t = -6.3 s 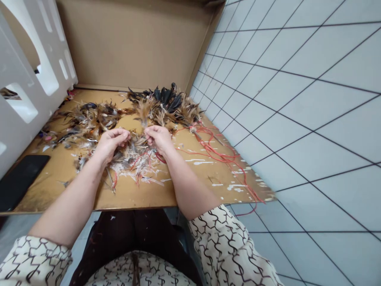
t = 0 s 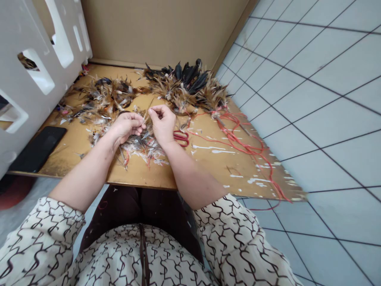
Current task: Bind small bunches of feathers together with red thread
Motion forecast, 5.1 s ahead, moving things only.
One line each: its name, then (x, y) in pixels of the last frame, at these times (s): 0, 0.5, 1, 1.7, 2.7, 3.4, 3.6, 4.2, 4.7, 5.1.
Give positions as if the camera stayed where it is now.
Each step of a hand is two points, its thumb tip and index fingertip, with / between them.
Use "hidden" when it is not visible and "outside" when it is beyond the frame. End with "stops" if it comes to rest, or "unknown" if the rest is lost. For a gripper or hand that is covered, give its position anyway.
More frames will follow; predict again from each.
small bunch of brown and grey feathers: (147, 115) (147, 115) (142, 109) (144, 110) (145, 108) (148, 109) (147, 112) (131, 100) (136, 103) (142, 106)
left hand: (144, 124)/(143, 121) (144, 123)/(143, 122) (143, 117)/(138, 116) (145, 122)/(141, 122) (146, 121)/(142, 123) (149, 120)/(143, 120) (144, 121)/(142, 122) (134, 111)/(130, 111) (138, 114)/(134, 113) (142, 115)/(137, 116)
right hand: (147, 109)/(148, 111) (147, 109)/(148, 112) (142, 111)/(147, 108) (139, 113)/(146, 116) (140, 113)/(142, 116) (139, 111)/(149, 117) (143, 108)/(151, 116) (146, 115)/(147, 118) (145, 125)/(146, 128) (141, 115)/(147, 117)

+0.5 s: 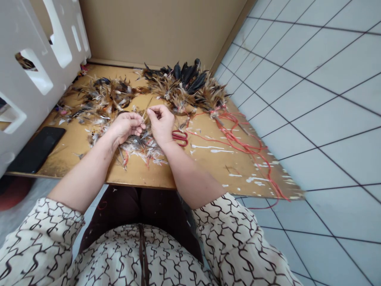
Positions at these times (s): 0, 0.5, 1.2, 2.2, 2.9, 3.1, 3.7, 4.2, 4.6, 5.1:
small bunch of brown and grey feathers: (146, 114) (141, 109) (144, 110) (144, 108) (147, 109) (146, 111) (130, 100) (135, 103) (141, 106) (142, 105)
left hand: (143, 123)/(142, 122) (142, 117)/(137, 116) (144, 122)/(140, 122) (145, 121)/(141, 122) (148, 120)/(142, 120) (143, 121)/(141, 122) (133, 111)/(129, 111) (137, 114)/(133, 113) (141, 115)/(137, 116) (143, 116)/(137, 115)
right hand: (146, 109)/(147, 111) (142, 111)/(146, 108) (138, 113)/(145, 116) (139, 113)/(142, 116) (138, 111)/(148, 117) (142, 107)/(150, 116) (145, 115)/(146, 118) (144, 125)/(145, 127) (140, 115)/(147, 117) (139, 114)/(144, 116)

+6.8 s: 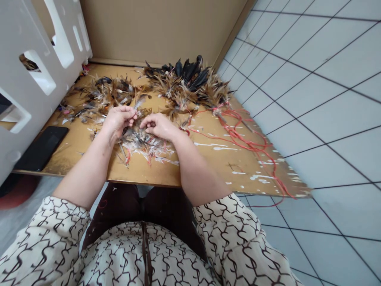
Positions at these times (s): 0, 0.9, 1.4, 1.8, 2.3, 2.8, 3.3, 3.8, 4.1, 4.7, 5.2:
small bunch of brown and grey feathers: (138, 106) (146, 112) (141, 106) (139, 104) (146, 110) (145, 111) (148, 110) (145, 111) (138, 105) (138, 103) (135, 99)
left hand: (137, 112)/(135, 113) (143, 120)/(141, 120) (136, 114)/(135, 115) (136, 112)/(134, 115) (144, 117)/(139, 118) (144, 118)/(140, 118) (148, 118)/(142, 118) (141, 118)/(139, 120) (138, 114)/(136, 115) (136, 112)/(135, 114) (133, 109)/(133, 111)
right hand: (144, 132)/(140, 130) (149, 116)/(145, 118) (155, 113)/(153, 114) (155, 135)/(150, 133) (154, 117)/(150, 119) (154, 114)/(151, 116) (142, 118)/(148, 122) (149, 108)/(152, 115) (149, 120)/(144, 115) (149, 116)/(147, 117) (146, 117)/(145, 119)

